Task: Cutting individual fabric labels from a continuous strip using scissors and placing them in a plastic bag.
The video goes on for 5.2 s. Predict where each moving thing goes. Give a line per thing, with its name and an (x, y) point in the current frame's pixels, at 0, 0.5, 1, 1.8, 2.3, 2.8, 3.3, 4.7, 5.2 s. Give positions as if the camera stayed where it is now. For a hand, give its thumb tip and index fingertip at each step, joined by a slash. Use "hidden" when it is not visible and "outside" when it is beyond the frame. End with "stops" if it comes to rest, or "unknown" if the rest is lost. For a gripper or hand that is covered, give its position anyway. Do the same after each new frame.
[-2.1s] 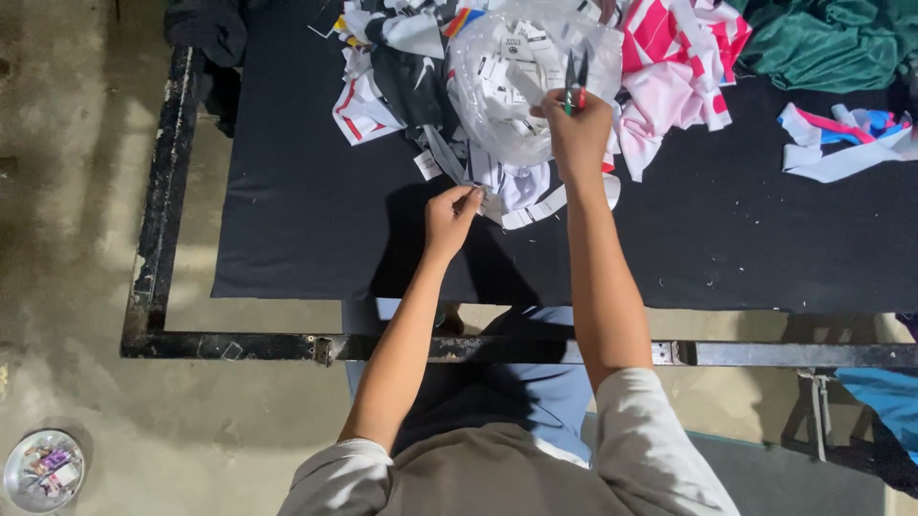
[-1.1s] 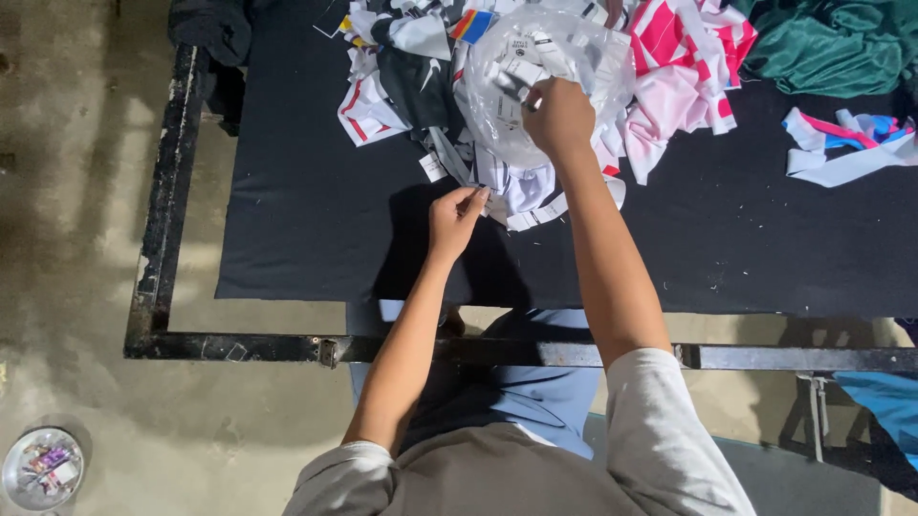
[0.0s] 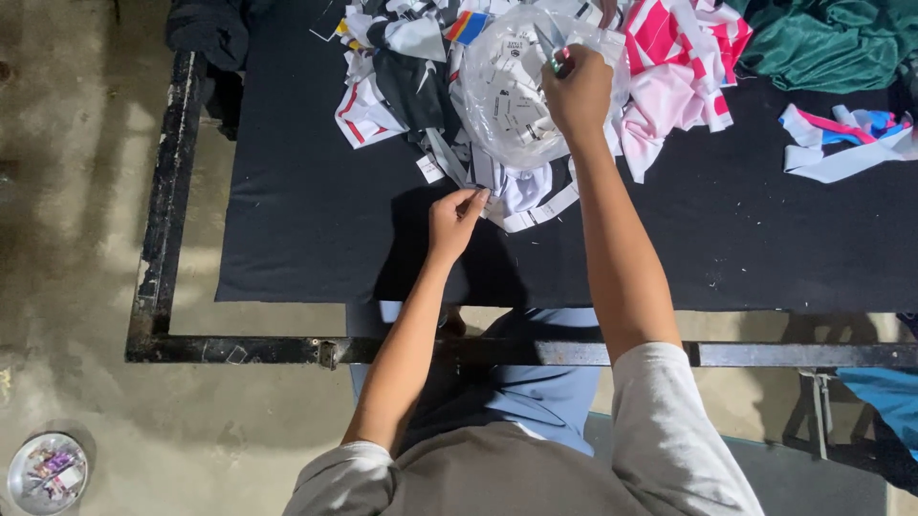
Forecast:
small thread snips: (554, 53) (542, 70) (566, 101) (529, 235) (619, 227) (639, 234) (639, 231) (513, 246) (560, 231)
left hand: (485, 195)/(488, 200) (487, 195)/(488, 198) (488, 198)/(489, 199) (493, 217)/(501, 192) (393, 191)/(384, 175) (374, 190)/(365, 182) (396, 188)/(388, 177) (495, 206)/(491, 179) (482, 193)/(475, 183)
right hand: (554, 69)/(557, 77) (559, 92)/(555, 91) (575, 103)/(560, 73) (506, 227)/(509, 189) (595, 207)/(603, 184) (617, 210)/(628, 190) (613, 211)/(632, 192) (506, 242)/(516, 186) (551, 213)/(578, 178)

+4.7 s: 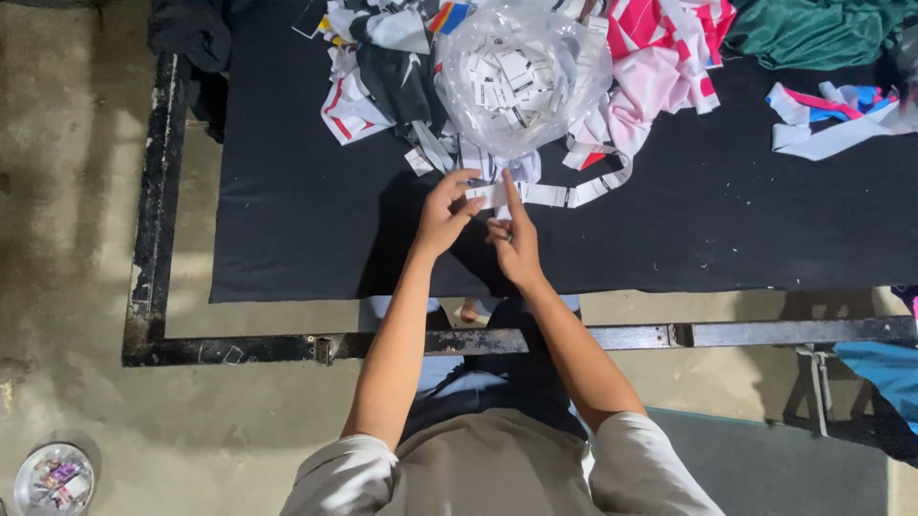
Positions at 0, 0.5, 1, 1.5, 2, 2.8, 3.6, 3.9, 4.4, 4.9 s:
small thread snips: (505, 236) (551, 220) (554, 219) (566, 212) (583, 204) (594, 198) (583, 203) (591, 202) (600, 212) (598, 215)
white printed label strip: (552, 195) (547, 186) (537, 184) (536, 195) (537, 202) (534, 202) (529, 201) (534, 193) (542, 185) (543, 181)
left hand: (485, 197)/(480, 171) (472, 185)/(464, 175) (450, 177)/(444, 166) (451, 181)/(444, 163) (460, 182)/(459, 182) (450, 182)/(447, 190) (433, 172)/(436, 167) (429, 177)/(437, 163) (453, 182)/(443, 169) (458, 182)/(450, 163)
right hand: (498, 233)/(505, 176) (542, 202)/(567, 166) (546, 200)/(573, 168) (546, 203)/(541, 206) (555, 194)/(562, 206) (558, 194)/(562, 195) (549, 196)/(560, 219) (553, 196)/(562, 201) (585, 194)/(585, 198) (592, 198)/(589, 198)

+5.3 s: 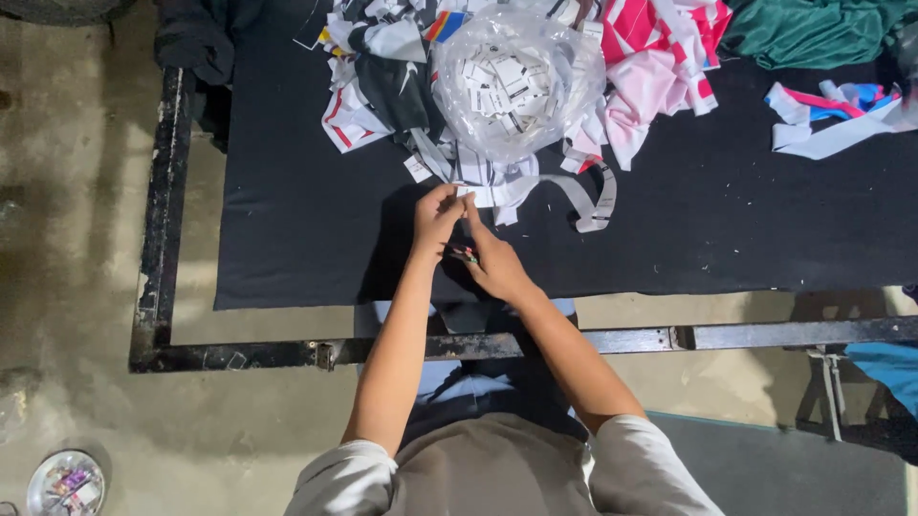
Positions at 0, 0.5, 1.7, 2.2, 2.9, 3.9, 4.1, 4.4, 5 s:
small thread snips: (462, 254) (512, 238) (560, 213) (559, 210) (520, 229) (541, 212) (521, 222) (518, 210) (522, 196)
white printed label strip: (545, 179) (540, 208) (526, 206) (531, 198) (526, 185) (524, 171) (519, 183) stops
left hand: (471, 195)/(469, 192) (461, 193)/(457, 195) (471, 196)/(460, 175) (511, 228)/(512, 218) (492, 210)/(490, 203) (490, 208)/(491, 187) (485, 200)/(480, 177) (473, 194)/(472, 175) (476, 195)/(467, 173)
right hand: (470, 255)/(474, 198) (510, 225)/(516, 177) (536, 208)/(533, 189) (526, 209)/(525, 191) (502, 219)/(500, 193) (516, 213)/(526, 177) (498, 216)/(499, 211) (506, 215)/(518, 203) (548, 184)/(517, 188)

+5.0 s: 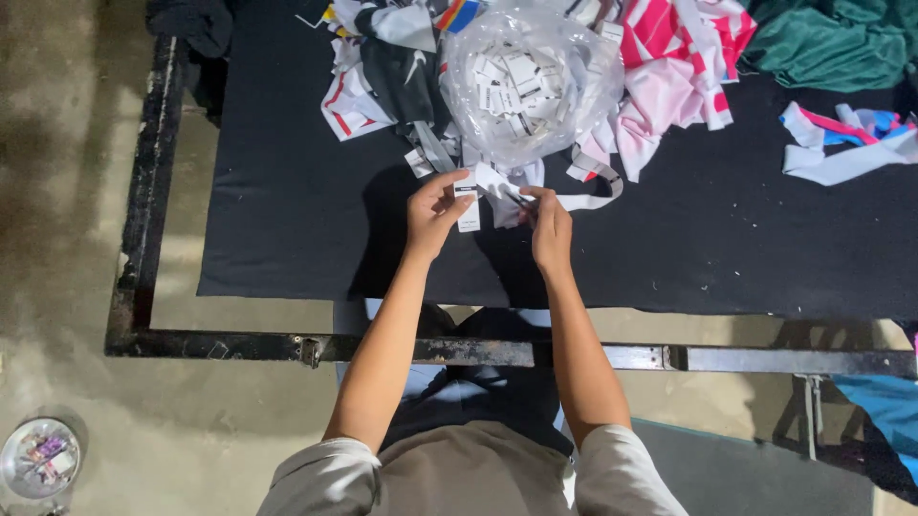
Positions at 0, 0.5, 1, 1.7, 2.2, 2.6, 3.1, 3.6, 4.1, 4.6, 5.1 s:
small thread snips: (524, 202) (522, 209) (517, 214) (508, 214) stops
left hand: (475, 198)/(467, 174) (480, 204)/(473, 175) (490, 213)/(491, 187) (492, 221)/(499, 198) (494, 224)/(504, 200) stops
right hand: (552, 192)/(518, 192) (526, 199)/(536, 196) (523, 198)/(519, 217) (517, 199)/(515, 228) (512, 198)/(512, 237) (512, 196)/(514, 237) (513, 197)/(512, 235) (512, 197)/(512, 234) (512, 200)/(511, 230) (512, 201)/(508, 222) (511, 200)/(505, 224)

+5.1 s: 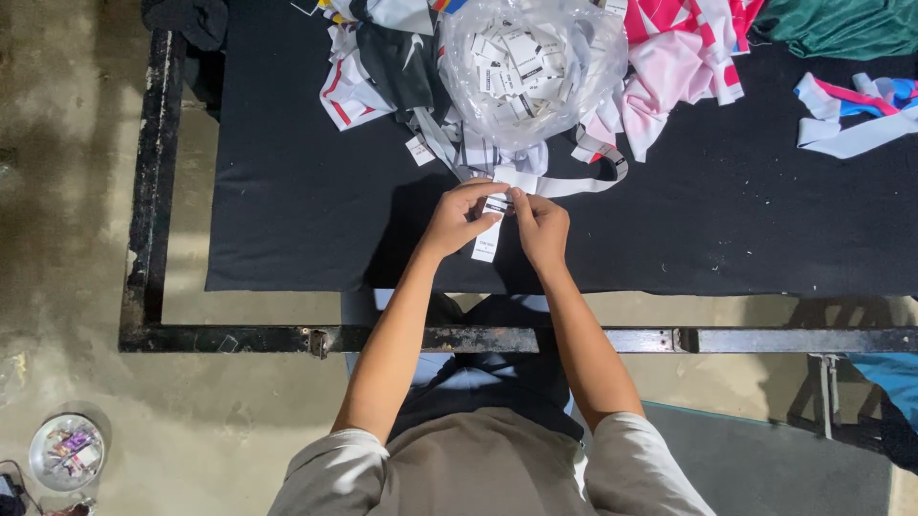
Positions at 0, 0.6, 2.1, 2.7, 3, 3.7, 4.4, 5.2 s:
small thread snips: (508, 202) (508, 203) (516, 202) (541, 197) (540, 196) (539, 188) (517, 188) (515, 184)
left hand: (500, 214)/(510, 187) (500, 213)/(508, 186) (498, 209)/(501, 180) (500, 206)/(490, 173) (501, 206)/(491, 174) (497, 191)/(490, 186) stops
right hand: (514, 187)/(509, 212) (514, 188)/(510, 216) (526, 185)/(523, 216) (509, 196)/(516, 207) (506, 196)/(518, 210) (563, 178)/(518, 185) (518, 189)/(522, 189) (523, 186)/(524, 186)

